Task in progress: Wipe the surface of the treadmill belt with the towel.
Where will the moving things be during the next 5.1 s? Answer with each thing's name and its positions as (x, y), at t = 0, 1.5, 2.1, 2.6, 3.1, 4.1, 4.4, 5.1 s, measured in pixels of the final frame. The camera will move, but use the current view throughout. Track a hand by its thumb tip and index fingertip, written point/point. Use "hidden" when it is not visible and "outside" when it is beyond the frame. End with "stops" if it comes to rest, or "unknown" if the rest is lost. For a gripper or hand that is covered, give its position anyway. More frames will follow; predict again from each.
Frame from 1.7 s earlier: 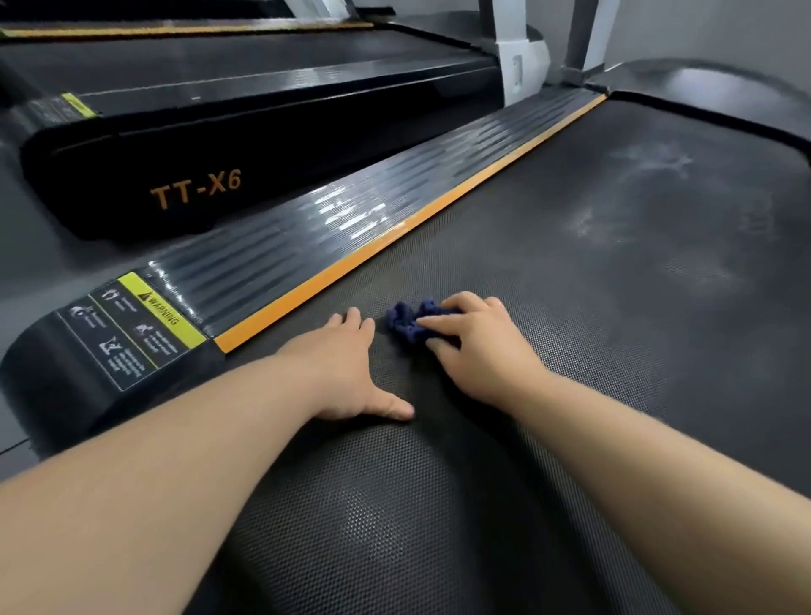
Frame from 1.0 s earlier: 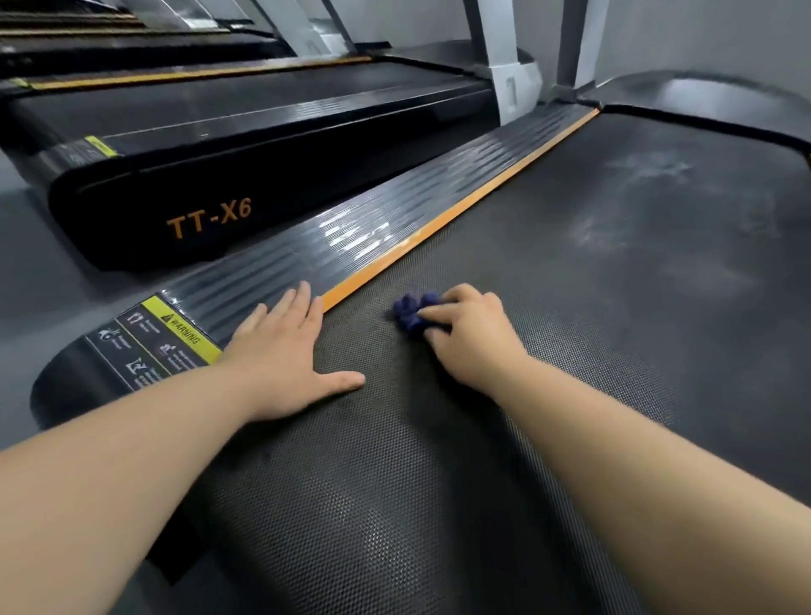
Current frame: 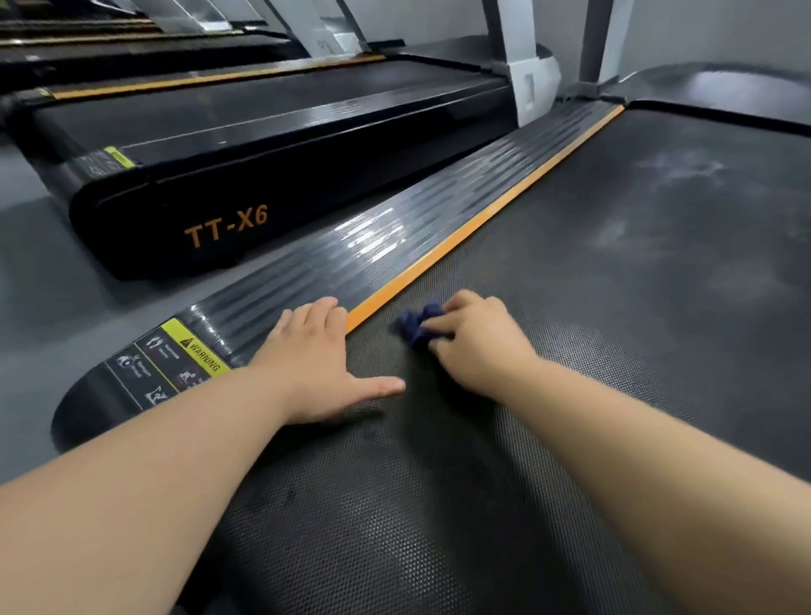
dark blue towel: (421, 325) (420, 297) (390, 324) (437, 278) (441, 270) (382, 373) (374, 345) (414, 313)
left hand: (403, 384)/(345, 300) (412, 399)/(366, 295) (413, 402)/(368, 296) (410, 404)/(367, 294) (411, 403)/(367, 294) (308, 380)/(319, 331) (305, 382)/(321, 328) (288, 393)/(316, 325)
right hand: (433, 325)/(416, 313) (427, 305)/(420, 284) (401, 334)/(385, 317) (449, 278)/(437, 264) (447, 270)/(435, 263) (382, 371)/(363, 348) (379, 339)/(359, 332) (424, 311)/(410, 305)

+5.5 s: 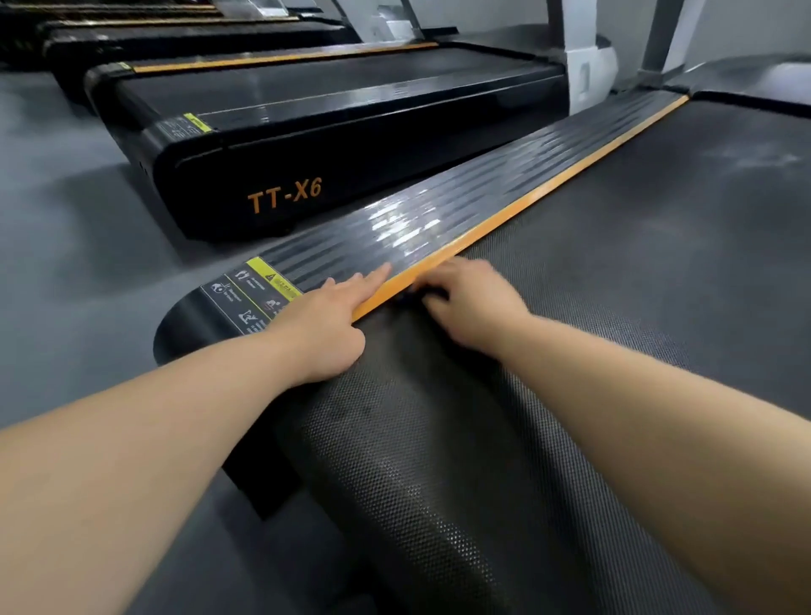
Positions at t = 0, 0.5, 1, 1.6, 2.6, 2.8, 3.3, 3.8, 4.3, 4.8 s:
dark blue towel: (431, 292) (408, 316) (462, 318) (478, 308) (530, 331) (541, 420) (543, 415) (569, 433) (620, 473) (676, 473)
left hand: (344, 329)/(391, 252) (366, 332)/(396, 245) (478, 332)/(468, 311) (475, 324)/(479, 308) (535, 341)/(549, 311) (529, 441)/(557, 428) (530, 435)/(557, 427) (542, 447)/(585, 437) (592, 470)/(647, 469) (642, 470)/(709, 473)
right hand: (427, 290)/(407, 285) (404, 346)/(391, 272) (602, 386)/(591, 335) (631, 407)/(616, 363) (642, 451)/(628, 398) (646, 450)/(627, 400) (646, 453)/(629, 402) (725, 500)/(693, 457) (810, 523)/(770, 476) outside

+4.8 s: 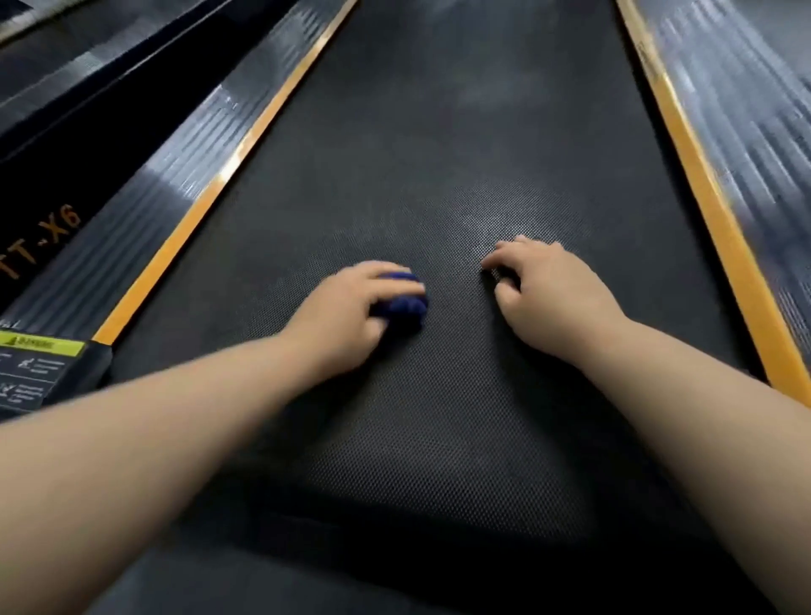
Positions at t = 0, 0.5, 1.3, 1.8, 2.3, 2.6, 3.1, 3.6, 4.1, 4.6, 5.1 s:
dark blue towel: (402, 298) (442, 268) (515, 327) (548, 351) (477, 355) (541, 282) (569, 292) (597, 284) (633, 287) (645, 307) (665, 303)
left hand: (382, 310)/(419, 285) (426, 281)/(461, 254) (496, 343)/(542, 325) (535, 361)/(584, 345) (458, 304)/(463, 266) (492, 316)/(466, 267) (544, 397)/(511, 279) (536, 399)/(509, 280) (560, 429)/(515, 293) (564, 430)/(520, 287) (562, 427)/(518, 284)
right hand: (502, 276)/(479, 258) (537, 270)/(517, 245) (630, 258)/(618, 222) (642, 228)/(619, 214) (491, 372)/(469, 349) (550, 290)/(536, 281) (594, 295)/(570, 279) (631, 285)/(613, 267) (675, 286)/(646, 269) (670, 319)/(607, 260) (653, 347)/(644, 285)

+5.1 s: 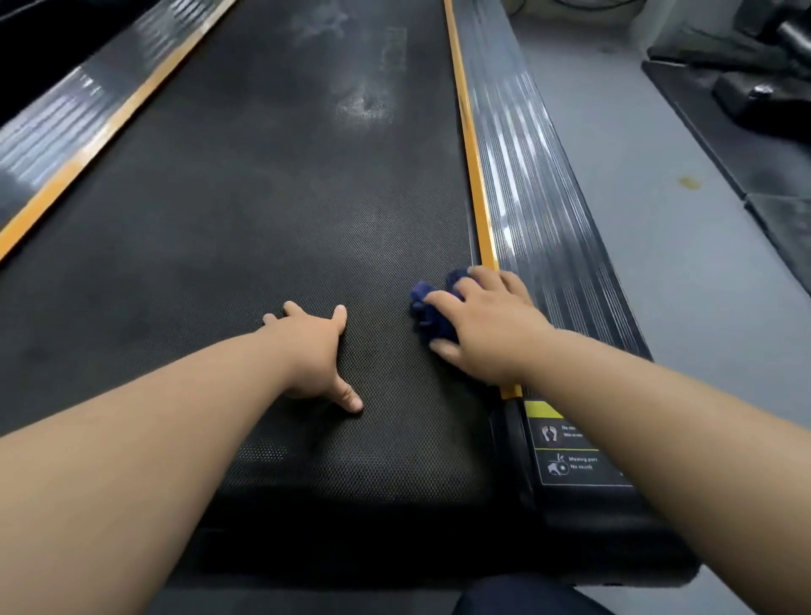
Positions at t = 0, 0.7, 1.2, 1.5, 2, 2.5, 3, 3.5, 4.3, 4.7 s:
dark blue towel: (438, 308) (437, 325) (445, 342) (447, 270) (450, 293) (437, 304) (435, 381) (447, 362) (437, 400) (420, 482)
left hand: (363, 409)/(342, 296) (364, 410)/(343, 296) (364, 407)/(342, 295) (363, 405)/(343, 295) (365, 407)/(342, 296) (363, 409)/(346, 299) (361, 408)/(345, 301) (347, 483)/(340, 372) (346, 481)/(339, 366) (314, 481)/(318, 381)
right hand: (428, 342)/(428, 295) (432, 342)/(421, 312) (440, 346)/(447, 324) (458, 267)/(457, 252) (453, 293)/(458, 281) (442, 302)/(445, 285) (446, 394)/(436, 359) (457, 385)/(440, 352) (437, 422)/(428, 378) (415, 507)/(412, 462)

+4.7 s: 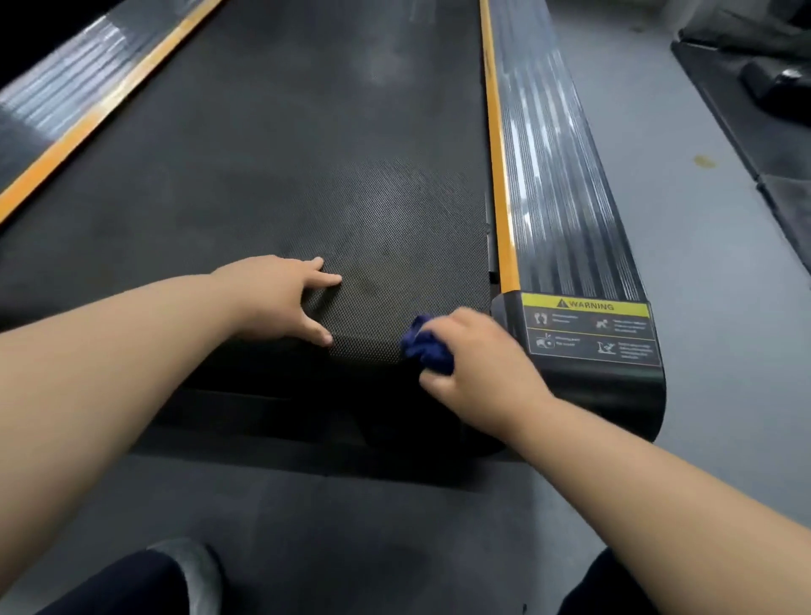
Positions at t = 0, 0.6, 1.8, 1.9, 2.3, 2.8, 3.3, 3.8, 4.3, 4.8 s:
dark blue towel: (427, 346) (421, 253) (371, 284) (380, 248) (366, 265) (356, 255) (339, 258) (316, 248) (296, 248) (353, 284)
left hand: (337, 341)/(343, 270) (315, 324)/(315, 261) (282, 317)/(279, 251) (282, 316)/(278, 249) (281, 317)/(280, 250) (282, 318)/(279, 251) (282, 318)/(280, 251) (272, 316)/(276, 250) (241, 312)/(241, 246) (366, 298)/(366, 251)
right hand: (422, 363)/(422, 332) (406, 261)/(423, 235) (361, 288)/(366, 275) (371, 247)/(379, 238) (356, 263)/(363, 248) (347, 254)/(354, 237) (323, 261)/(335, 240) (307, 250)/(312, 232) (282, 260)/(296, 241) (394, 277)/(383, 244)

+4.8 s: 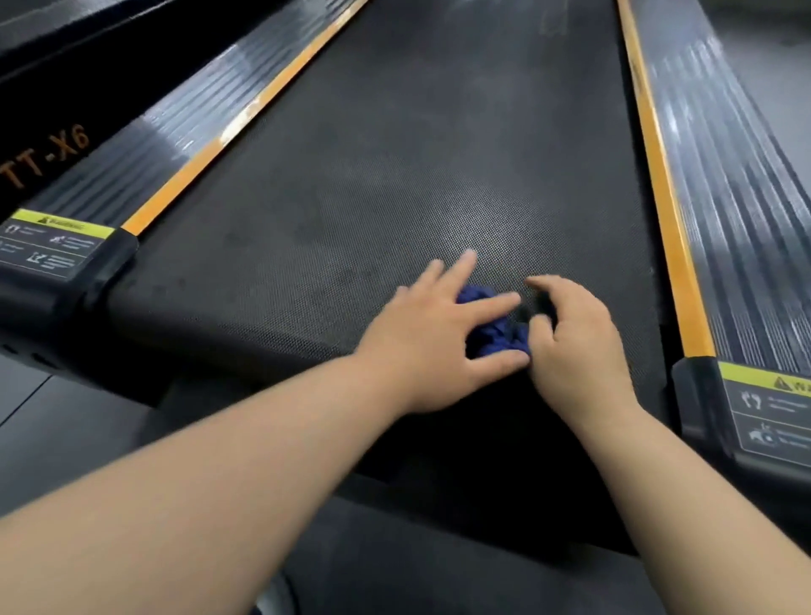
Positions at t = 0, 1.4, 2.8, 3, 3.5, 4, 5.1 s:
dark blue towel: (492, 322) (442, 318) (405, 324) (397, 267) (375, 266) (307, 244) (262, 288)
left hand: (519, 346)/(515, 286) (448, 344)/(452, 330) (396, 343)/(410, 317) (414, 275)/(406, 264) (376, 271)/(379, 260) (317, 250)/(319, 234) (256, 309)/(265, 287)
right hand: (543, 320)/(525, 277) (526, 313)/(503, 289) (530, 311)/(505, 297) (533, 285)/(508, 274) (474, 270)/(458, 252) (435, 270)/(415, 253) (393, 264)/(374, 242)

